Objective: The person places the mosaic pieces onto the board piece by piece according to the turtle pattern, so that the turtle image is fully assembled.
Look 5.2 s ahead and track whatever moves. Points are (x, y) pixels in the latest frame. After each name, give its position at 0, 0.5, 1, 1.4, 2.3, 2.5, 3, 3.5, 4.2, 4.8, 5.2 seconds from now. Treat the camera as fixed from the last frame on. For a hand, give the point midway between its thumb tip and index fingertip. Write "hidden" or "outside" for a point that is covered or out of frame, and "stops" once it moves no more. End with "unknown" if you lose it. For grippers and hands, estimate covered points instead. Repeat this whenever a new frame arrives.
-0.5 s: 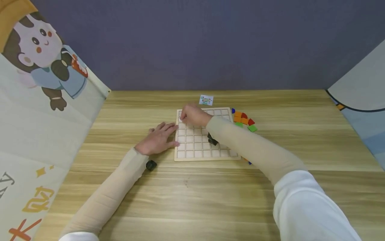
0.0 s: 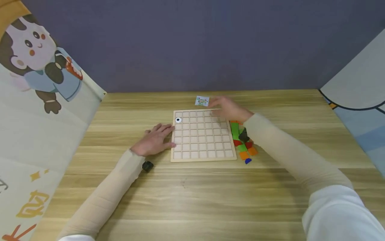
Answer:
green square tile: (235, 125) (235, 125) (235, 122) (234, 123) (181, 127) (178, 127) stops
red quarter-circle tile: (240, 114) (240, 114) (240, 114) (240, 114) (240, 114) (240, 114) (240, 114) (241, 113) (242, 112) (241, 108) (238, 107)
right hand: (212, 111) (243, 122) (240, 126) (239, 126) (183, 128) (180, 128) (180, 130) (220, 115) (248, 117) (241, 110) (239, 108)

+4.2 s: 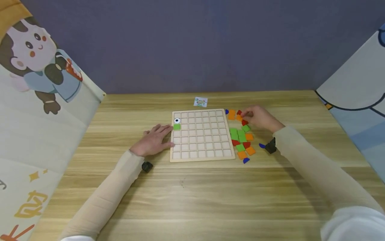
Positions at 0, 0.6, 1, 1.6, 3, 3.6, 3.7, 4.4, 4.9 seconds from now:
red quarter-circle tile: (239, 112) (238, 109) (236, 108) (227, 105) (182, 123) stops
green square tile: (233, 131) (233, 131) (233, 131) (233, 131) hidden (231, 137) (231, 134) (213, 128) (182, 130)
right hand: (245, 118) (239, 111) (237, 109) (227, 108) (198, 119) (235, 137) (235, 136) (216, 131) (185, 132)

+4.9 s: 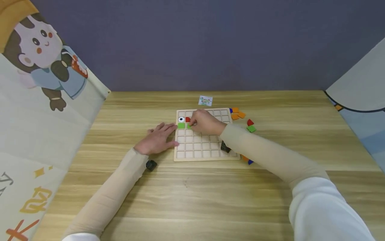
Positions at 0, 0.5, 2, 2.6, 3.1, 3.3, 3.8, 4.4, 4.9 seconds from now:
green square tile: (251, 129) (251, 129) (252, 126) (208, 126) (189, 131) stops
right hand: (191, 127) (192, 128) (256, 127) (211, 130) (191, 133) (192, 134) (223, 124) (250, 122) (248, 121)

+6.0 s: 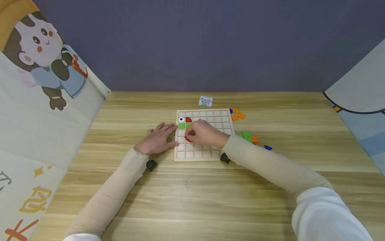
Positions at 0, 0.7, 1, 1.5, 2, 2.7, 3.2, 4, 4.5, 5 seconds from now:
red quarter-circle tile: (241, 143) (241, 143) (241, 143) (241, 143) (241, 143) (241, 143) (241, 140) (236, 130) (198, 127) (195, 126)
right hand: (187, 138) (191, 141) (188, 142) (190, 140) (196, 134) (248, 126) (244, 142) (237, 134) (199, 129) (195, 130)

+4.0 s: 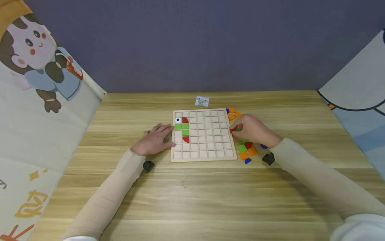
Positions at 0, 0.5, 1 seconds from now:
red quarter-circle tile: (232, 130) (195, 127) (192, 126)
right hand: (233, 133) (195, 129) (191, 130)

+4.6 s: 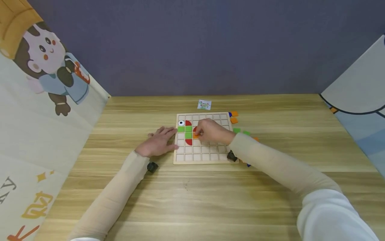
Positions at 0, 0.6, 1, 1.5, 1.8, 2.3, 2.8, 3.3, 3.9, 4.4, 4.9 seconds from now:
orange square tile: (234, 120) (236, 120) (238, 120) (225, 119) (202, 135) (199, 135) (203, 129) stops
green square tile: (237, 130) (237, 130) (237, 130) (237, 130) (237, 130) (237, 130) (238, 121) (239, 114) (225, 110) (211, 114) (209, 115)
right hand: (198, 138) (230, 114) (241, 121) (227, 123) (206, 138) (203, 138) (232, 115) (243, 117) (228, 113) (213, 117) (210, 118)

